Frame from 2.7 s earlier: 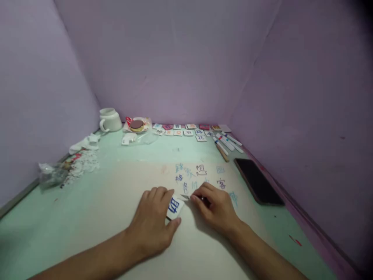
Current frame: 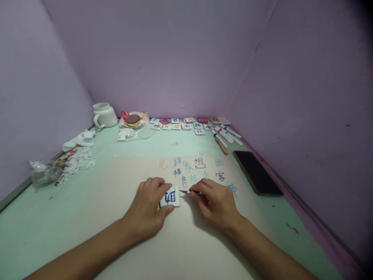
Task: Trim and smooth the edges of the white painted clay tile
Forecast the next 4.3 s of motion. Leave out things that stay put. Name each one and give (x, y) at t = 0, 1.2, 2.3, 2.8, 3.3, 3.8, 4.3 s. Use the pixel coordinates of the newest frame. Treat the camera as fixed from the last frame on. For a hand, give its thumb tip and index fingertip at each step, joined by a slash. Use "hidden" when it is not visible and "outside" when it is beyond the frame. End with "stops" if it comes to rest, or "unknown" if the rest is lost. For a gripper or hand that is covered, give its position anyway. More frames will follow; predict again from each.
silver craft knife: (191, 193) (187, 201) (187, 197) (188, 198) (188, 200) (188, 196) (197, 186)
left hand: (169, 202)/(173, 188) (170, 202)/(175, 189) (170, 202)/(177, 191) (170, 202)/(177, 191) (171, 203)/(178, 191) (170, 202)/(177, 191) (158, 189)/(172, 177)
right hand: (196, 192)/(191, 193) (191, 199)/(191, 202) (191, 194)/(190, 198) (192, 195)/(192, 199) (192, 198)/(191, 201) (193, 195)/(192, 199) (200, 183)/(198, 188)

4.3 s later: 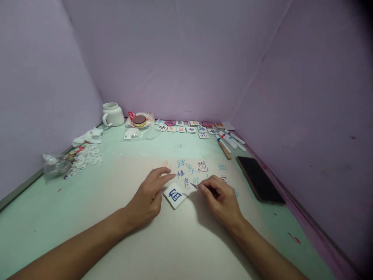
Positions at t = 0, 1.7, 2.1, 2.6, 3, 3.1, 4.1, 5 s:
white tile with blue character: (175, 195) (181, 202) (179, 202) (177, 203) (178, 203) (178, 203) (159, 191) (171, 198)
silver craft knife: (199, 188) (206, 176) (218, 190) (218, 189) (211, 198) (212, 198) (224, 187) (215, 200)
left hand: (161, 189)/(175, 178) (181, 232)/(182, 217) (172, 216)/(178, 191) (172, 213)/(177, 198) (173, 216)/(178, 196) (172, 216)/(178, 196) (163, 206)/(166, 187) (167, 207)/(173, 194)
right hand: (202, 186)/(199, 190) (211, 181)/(204, 181) (209, 183)/(207, 170) (201, 185)/(203, 196) (196, 192)/(190, 200) (195, 193)/(190, 202) (210, 179)/(207, 185) (195, 193)/(191, 191)

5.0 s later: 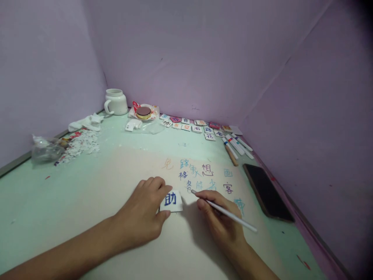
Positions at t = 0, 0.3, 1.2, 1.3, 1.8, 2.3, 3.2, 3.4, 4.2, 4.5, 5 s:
silver craft knife: (224, 211) (219, 211) (194, 207) (194, 208) (192, 207) (191, 208) (192, 199) (195, 199) (196, 204) (191, 206) (192, 204)
left hand: (166, 209)/(173, 195) (166, 210)/(176, 194) (171, 213)/(177, 195) (171, 212)/(178, 195) (171, 210)/(180, 198) stops
right hand: (201, 199)/(196, 196) (212, 200)/(204, 183) (198, 208)/(194, 208) (198, 208)/(193, 208) (196, 205)/(192, 207) (196, 209)/(191, 209) (197, 199)/(193, 201) (198, 201)/(195, 201) (200, 202)/(196, 203) (196, 205)/(193, 208) (198, 203)/(194, 206)

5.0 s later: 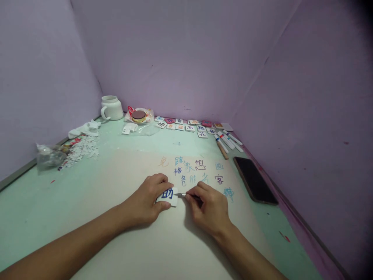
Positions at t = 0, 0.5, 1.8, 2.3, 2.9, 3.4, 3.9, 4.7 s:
silver craft knife: (186, 196) (190, 185) (194, 185) (195, 186) (195, 186) (192, 195) (190, 193) (188, 193)
left hand: (167, 203)/(175, 191) (166, 204)/(174, 188) (167, 240)/(193, 247) unknown
right hand: (191, 194)/(188, 197) (194, 186)/(191, 188) (196, 185)/(193, 187) (196, 186)/(194, 187) (196, 186)/(193, 187) (193, 194)/(191, 195) (191, 192)/(188, 192) (191, 191)/(188, 194)

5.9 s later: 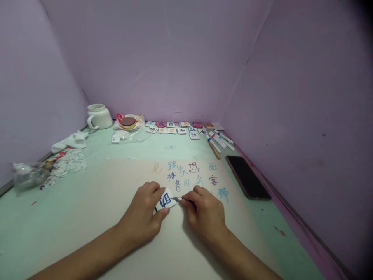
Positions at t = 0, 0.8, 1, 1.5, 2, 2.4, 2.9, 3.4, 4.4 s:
white tile with blue character: (166, 200) (165, 201) (165, 200) (165, 201) (165, 201) (165, 202) (165, 202) (165, 199) (159, 194)
silver craft knife: (183, 200) (183, 202) (183, 200) (182, 203) (186, 194) (183, 202) (186, 197) (190, 193) (174, 184)
left hand: (165, 206)/(169, 200) (162, 206)/(172, 195) (161, 207)/(172, 196) (161, 207)/(172, 194) (161, 207)/(173, 195) (162, 207)/(173, 196) (161, 207)/(173, 195) (165, 206)/(165, 182) (155, 196)/(157, 181)
right hand: (186, 199)/(184, 203) (187, 200)/(185, 204) (188, 198)/(185, 204) (188, 202)/(185, 206) (192, 196)/(188, 199) (188, 202)/(185, 207) (192, 198)/(188, 202) (193, 192)/(190, 194) (176, 183)/(172, 183)

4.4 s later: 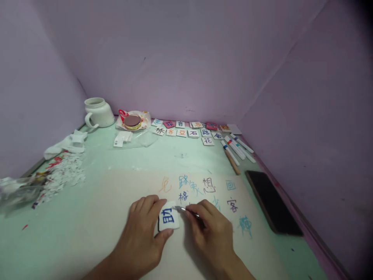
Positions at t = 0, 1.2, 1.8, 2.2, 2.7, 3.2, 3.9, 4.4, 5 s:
silver craft knife: (188, 212) (188, 200) (188, 214) (186, 206) (187, 217) (188, 214) (187, 214) (190, 199) (192, 200)
right hand: (192, 211)/(186, 210) (192, 201)/(188, 201) (193, 212)/(188, 213) (191, 204)/(187, 206) (190, 215)/(187, 218) (192, 211)/(188, 213) (191, 211)/(188, 213) (193, 199)/(190, 202) (193, 199)/(190, 202)

